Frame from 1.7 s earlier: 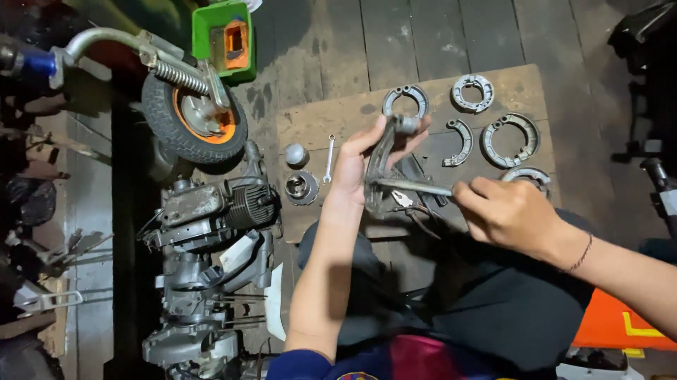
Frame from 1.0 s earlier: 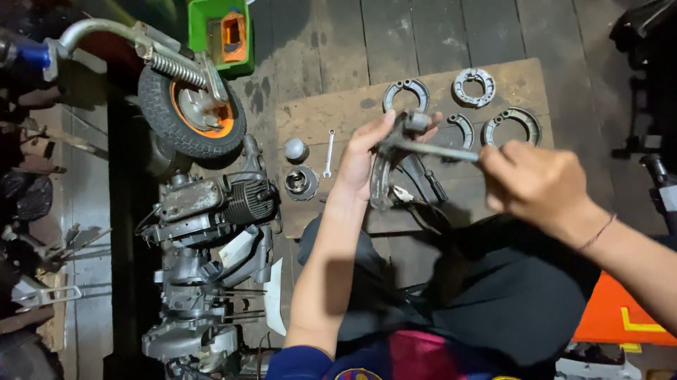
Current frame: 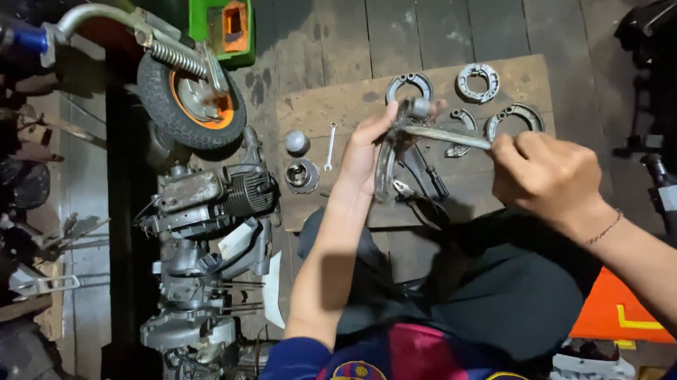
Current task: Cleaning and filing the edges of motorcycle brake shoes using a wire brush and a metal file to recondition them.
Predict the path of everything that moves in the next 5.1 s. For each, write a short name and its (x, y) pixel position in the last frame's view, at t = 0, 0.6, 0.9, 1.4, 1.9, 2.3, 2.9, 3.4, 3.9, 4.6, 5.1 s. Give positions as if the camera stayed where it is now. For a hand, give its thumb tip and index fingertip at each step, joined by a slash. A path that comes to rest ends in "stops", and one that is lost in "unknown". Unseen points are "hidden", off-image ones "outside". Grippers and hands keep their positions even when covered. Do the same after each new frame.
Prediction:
wire brush: (455, 138) (435, 178) (425, 185) (428, 185) (431, 182) (452, 145) (442, 146) (442, 156) (430, 178) (442, 165) (451, 141)
left hand: (391, 104)/(421, 102) (392, 106)/(420, 112) (397, 110)/(422, 117) (398, 109)/(423, 115) (397, 109)/(423, 111) (394, 106)/(420, 108) (393, 105)/(415, 113) (396, 108)/(420, 118) (395, 108)/(417, 116) (395, 108)/(420, 121) (393, 106)/(420, 108)
right hand: (497, 161)/(491, 153) (481, 185)/(479, 175) (479, 186)/(475, 180) (482, 185)/(478, 178) (476, 198)/(478, 195) (495, 170)/(495, 169) (484, 176)/(484, 175) (490, 179)/(488, 177) (486, 186)/(485, 177) (472, 199)/(476, 203) (497, 163)/(496, 162)

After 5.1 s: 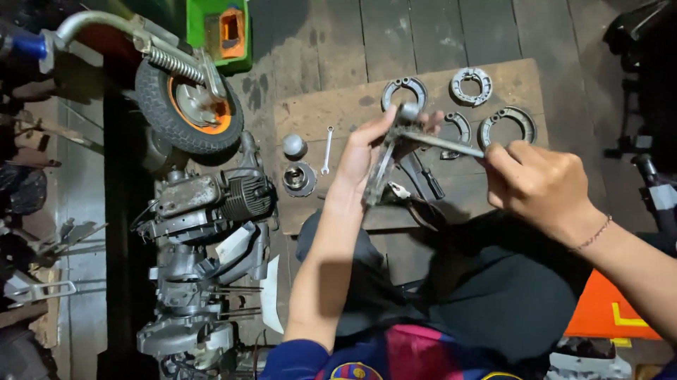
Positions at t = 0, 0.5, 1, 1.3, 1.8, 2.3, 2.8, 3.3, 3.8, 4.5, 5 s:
curved grey metal brake shoe: (383, 155) (389, 144) (406, 133) (409, 136) (404, 133) (407, 138) stops
wire brush: (450, 146) (439, 167) (463, 125) (462, 130) (457, 136) (459, 145) (448, 150) (460, 140) (470, 126) (466, 133) (465, 136)
left hand: (393, 111)/(419, 112) (388, 105)/(416, 102) (391, 105)/(411, 84) (398, 108)/(410, 98) (398, 110)/(417, 117) (400, 116)/(417, 115) (396, 117)/(409, 114) (398, 114)/(407, 113) (399, 116)/(411, 120) (399, 113)/(413, 117) (400, 114)/(413, 131)
right hand: (495, 167)/(494, 166) (491, 182)/(491, 176) (497, 158)/(504, 160) (496, 157)/(503, 160) (510, 159)/(509, 154) (514, 159)/(514, 151) (505, 161)/(503, 154) (511, 161)/(512, 154) (514, 157)/(512, 150) (508, 166)/(513, 157) (509, 168)/(509, 164)

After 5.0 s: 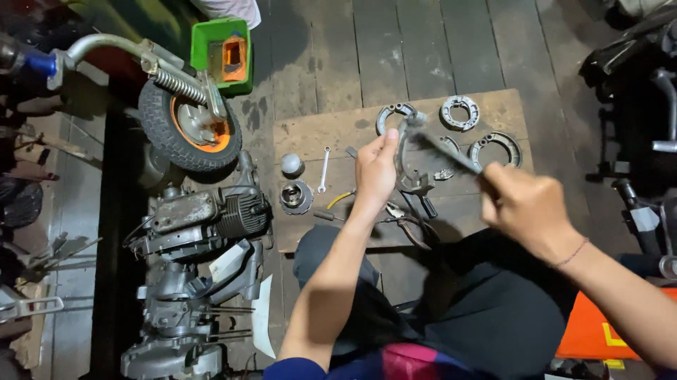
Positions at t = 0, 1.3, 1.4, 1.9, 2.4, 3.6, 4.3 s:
wire brush: (455, 155) (455, 154) (454, 154) (450, 153) (452, 151) (455, 139) (455, 151)
left hand: (394, 134)/(405, 150) (393, 134)/(404, 149) (393, 134)/(405, 147) (392, 134)/(400, 135) (392, 135)/(400, 135) (390, 135)/(401, 147) (395, 138)/(404, 155)
right hand: (497, 185)/(496, 181) (482, 180)/(493, 187) (486, 178)/(495, 185) (493, 186)/(492, 178) (488, 190)/(488, 184) (483, 176)/(489, 179) (491, 184)/(490, 185)

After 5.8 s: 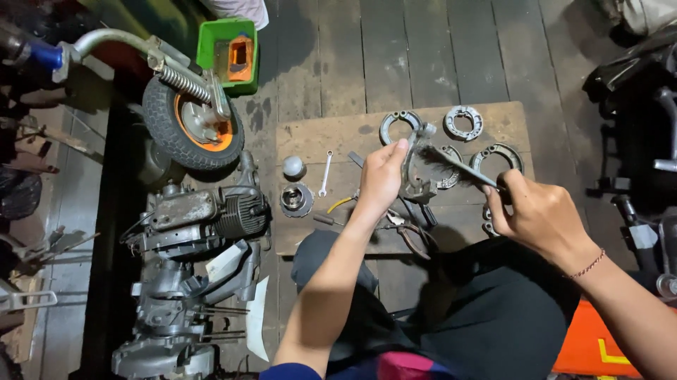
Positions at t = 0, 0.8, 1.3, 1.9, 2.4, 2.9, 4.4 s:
wire brush: (465, 169) (447, 170) (450, 164) (465, 142) (456, 158) (448, 167) (481, 136)
left hand: (402, 144)/(412, 151) (394, 140)/(406, 143) (396, 139)/(408, 153) (397, 140)/(401, 159) (393, 136)/(395, 160) (396, 139)/(396, 164) (398, 138)/(403, 146)
right hand: (496, 185)/(512, 190) (491, 186)/(495, 185) (492, 181)/(501, 189) (512, 159)/(514, 166) (495, 176)/(494, 171) (485, 182)/(485, 180) (504, 173)/(500, 171)

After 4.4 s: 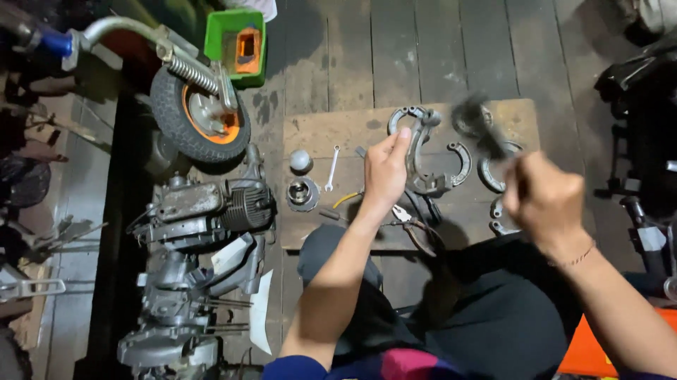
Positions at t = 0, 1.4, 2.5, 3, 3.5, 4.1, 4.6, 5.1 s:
curved grey metal brake shoe: (414, 156) (413, 167) (416, 175) (415, 178) (412, 181) (407, 165) (406, 164) (410, 169)
wire brush: (487, 135) (464, 169) (478, 154) (472, 168) (465, 175) (490, 135) (484, 142) (467, 158)
left hand: (403, 136)/(408, 144) (410, 139)/(418, 146) (414, 141)/(416, 168) (417, 145)/(419, 164) (413, 148)/(420, 160) (406, 142)/(417, 153) stops
right hand: (510, 173)/(505, 170) (500, 176)/(502, 170) (511, 174)/(510, 171) (519, 174)/(516, 175) (511, 186)/(508, 181) (514, 168)/(514, 165) (521, 172)/(514, 170) (505, 176)/(507, 184)

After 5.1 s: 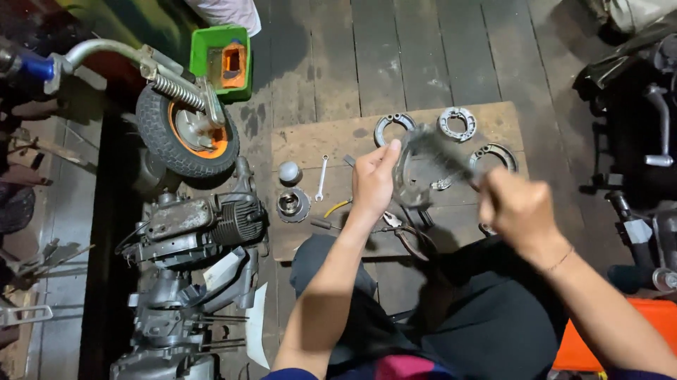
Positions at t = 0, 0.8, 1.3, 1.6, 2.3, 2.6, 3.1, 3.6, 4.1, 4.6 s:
curved grey metal brake shoe: (400, 171) (399, 168) (399, 172) (396, 168) (392, 172) (390, 175) (388, 180) (379, 175) (371, 174) (375, 170)
wire brush: (455, 158) (464, 148) (455, 157) (485, 122) (442, 180) (495, 151) (497, 144) (497, 137) stops
left hand: (394, 145)/(405, 152) (394, 144)/(403, 159) (393, 145)/(402, 159) (389, 147)/(396, 164) (385, 145)/(393, 164) (381, 147)/(389, 165) (377, 149)/(383, 133) (366, 147)/(372, 132) (355, 141)/(378, 142) (358, 140)/(385, 131)
right hand: (493, 175)/(495, 182) (498, 169)/(500, 174) (493, 173)/(493, 173) (514, 169)/(509, 162) (480, 180)/(477, 176) (503, 167)/(507, 165) (499, 165)/(501, 165) stops

